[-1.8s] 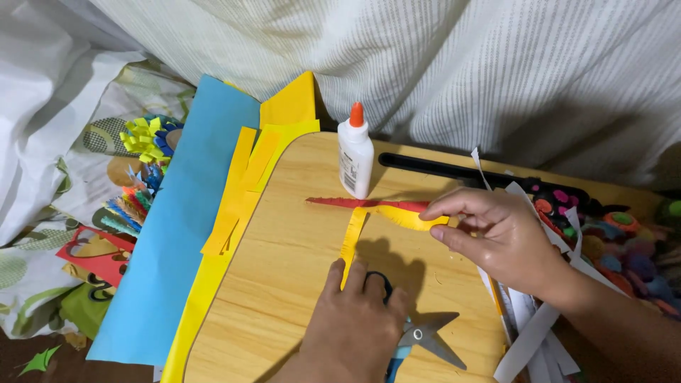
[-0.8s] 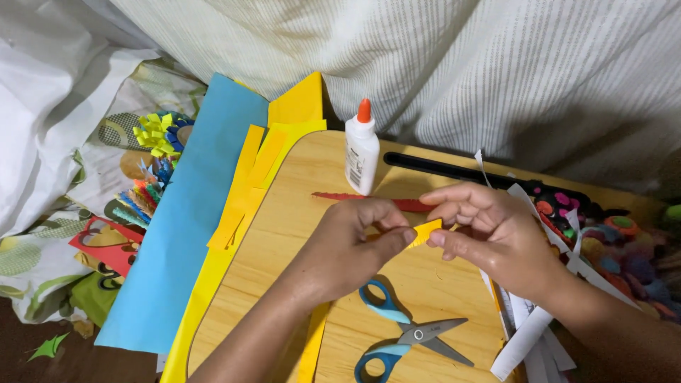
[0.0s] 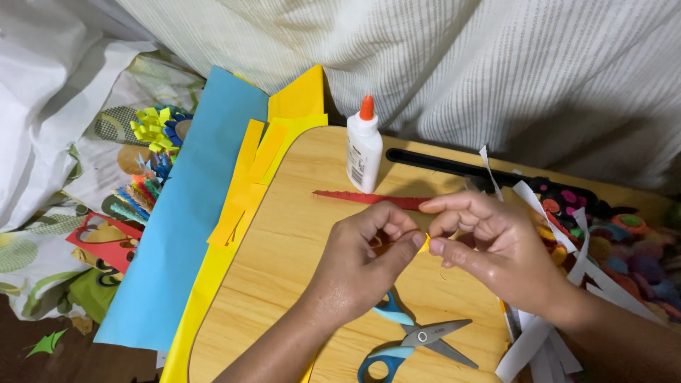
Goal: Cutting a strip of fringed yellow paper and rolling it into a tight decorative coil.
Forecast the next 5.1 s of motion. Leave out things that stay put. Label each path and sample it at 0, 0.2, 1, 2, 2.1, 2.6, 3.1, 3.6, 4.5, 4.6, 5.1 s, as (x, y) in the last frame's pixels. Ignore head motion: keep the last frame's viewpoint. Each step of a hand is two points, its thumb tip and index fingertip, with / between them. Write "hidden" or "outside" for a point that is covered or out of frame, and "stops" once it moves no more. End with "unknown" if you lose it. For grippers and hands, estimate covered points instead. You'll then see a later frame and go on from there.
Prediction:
fringed yellow paper strip: (425, 244) (421, 247) (418, 239) (412, 255) (412, 255) (409, 273) (407, 273) (415, 292) (422, 278) stops
left hand: (421, 236)/(413, 246) (418, 235)/(410, 249) (415, 227)/(410, 239) (417, 234)/(411, 247) (416, 233)/(410, 247) (416, 232)/(413, 245) (413, 234)/(409, 248) (428, 278)/(410, 270) (415, 237)/(409, 253) stops
right hand: (431, 248)/(423, 209) (428, 253)/(419, 212) (424, 251)/(419, 212) (430, 241)/(418, 209) (429, 245)/(418, 207) (430, 238)/(418, 205) (434, 232)/(418, 202) (438, 224)/(434, 185) (432, 239)/(425, 184) (430, 236)/(423, 185) (442, 229)/(423, 183)

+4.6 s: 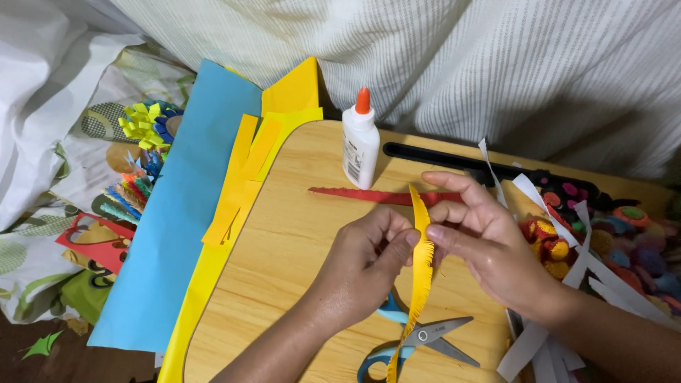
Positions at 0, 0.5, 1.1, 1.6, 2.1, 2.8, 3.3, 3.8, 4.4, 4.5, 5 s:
right hand: (429, 233)/(421, 180) (440, 225)/(420, 179) (432, 228)/(422, 179) (434, 231)/(423, 177) (426, 234)/(428, 178) (430, 230)/(426, 177) (438, 221)/(421, 181) (432, 227)/(425, 180) (422, 247)/(412, 190) (421, 249)/(412, 191) (431, 234)/(424, 180)

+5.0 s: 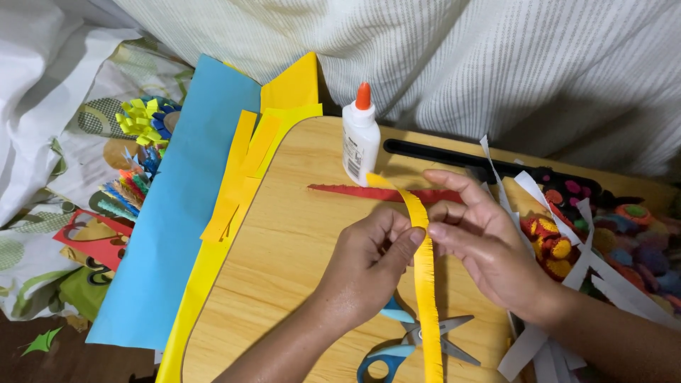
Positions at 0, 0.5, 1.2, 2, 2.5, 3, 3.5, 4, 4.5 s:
fringed yellow paper strip: (425, 274) (428, 276) (413, 269) (404, 222) (365, 211) (378, 234) stops
left hand: (419, 232)/(410, 248) (427, 242)/(410, 257) (415, 250)/(406, 261) (385, 224)/(379, 235) (340, 215)/(338, 222) (400, 235)/(405, 227) (401, 235)/(395, 237) (407, 236)/(402, 241) (407, 239)/(397, 249)
right hand: (432, 232)/(425, 177) (438, 219)/(435, 171) (445, 220)/(430, 177) (422, 228)/(412, 224) (441, 211)/(436, 203) (418, 239)/(410, 237) (419, 244)/(416, 235) (426, 240)/(416, 235) (428, 244)/(418, 239)

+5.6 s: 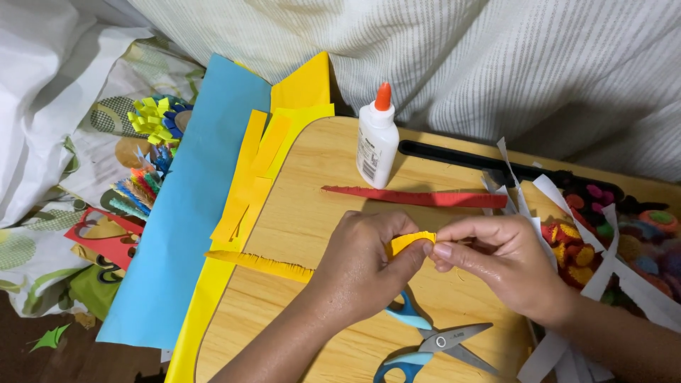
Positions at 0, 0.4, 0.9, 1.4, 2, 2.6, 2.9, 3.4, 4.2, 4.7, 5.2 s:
right hand: (438, 255)/(432, 243) (437, 251)/(432, 241) (435, 251)/(431, 246) (439, 245)/(432, 244) (435, 248)/(433, 245) (436, 253)/(432, 244) (439, 252)/(437, 241) (438, 253)/(434, 241) (441, 252)/(434, 244) (442, 250)/(434, 243) (447, 236)/(445, 236)

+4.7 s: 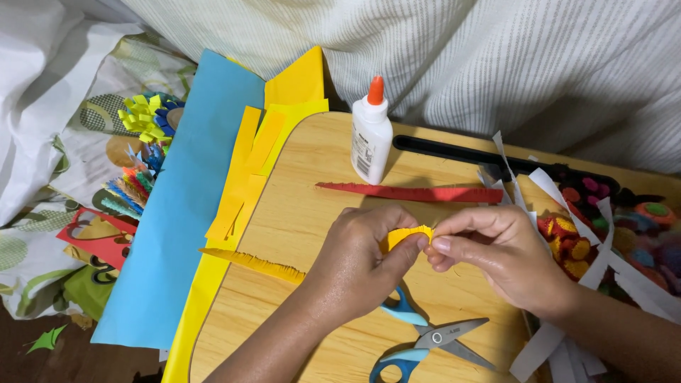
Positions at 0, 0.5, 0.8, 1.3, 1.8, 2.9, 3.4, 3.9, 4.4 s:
fringed yellow paper strip: (396, 237) (396, 235) (384, 223) (423, 261) (446, 285) (436, 295) (437, 293) (444, 299) (444, 304)
left hand: (423, 236)/(416, 242) (419, 244)/(407, 246) (390, 230)/(389, 218) (411, 302)/(417, 272) (433, 206)/(436, 208) (432, 218)/(430, 222) (434, 219)/(432, 223) (436, 230)/(433, 227) (431, 234)/(426, 234)
right hand: (438, 247)/(430, 240) (443, 232)/(441, 232) (467, 204)/(466, 198) (485, 186)/(490, 178) (449, 221)/(456, 185) (443, 228)/(440, 227) (444, 230)/(442, 226) (445, 232)/(441, 230) (445, 232)/(441, 234)

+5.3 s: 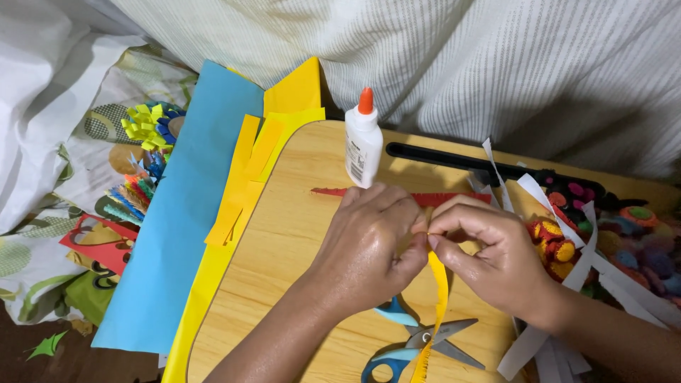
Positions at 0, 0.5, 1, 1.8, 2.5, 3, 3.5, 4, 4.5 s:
left hand: (419, 240)/(407, 240) (430, 225)/(417, 232) (432, 216)/(433, 222) (421, 234)/(434, 217) (422, 233)/(427, 225) (422, 230)/(413, 234) (425, 231)/(414, 233) (426, 235)/(423, 241) (430, 235)/(423, 233)
right hand: (433, 241)/(423, 240) (437, 234)/(430, 241) (446, 220)/(435, 221) (444, 216)/(434, 221) (439, 231)/(434, 226) (436, 233)/(434, 234) (432, 237)/(428, 239) (434, 241)/(431, 244) (432, 244)/(429, 249)

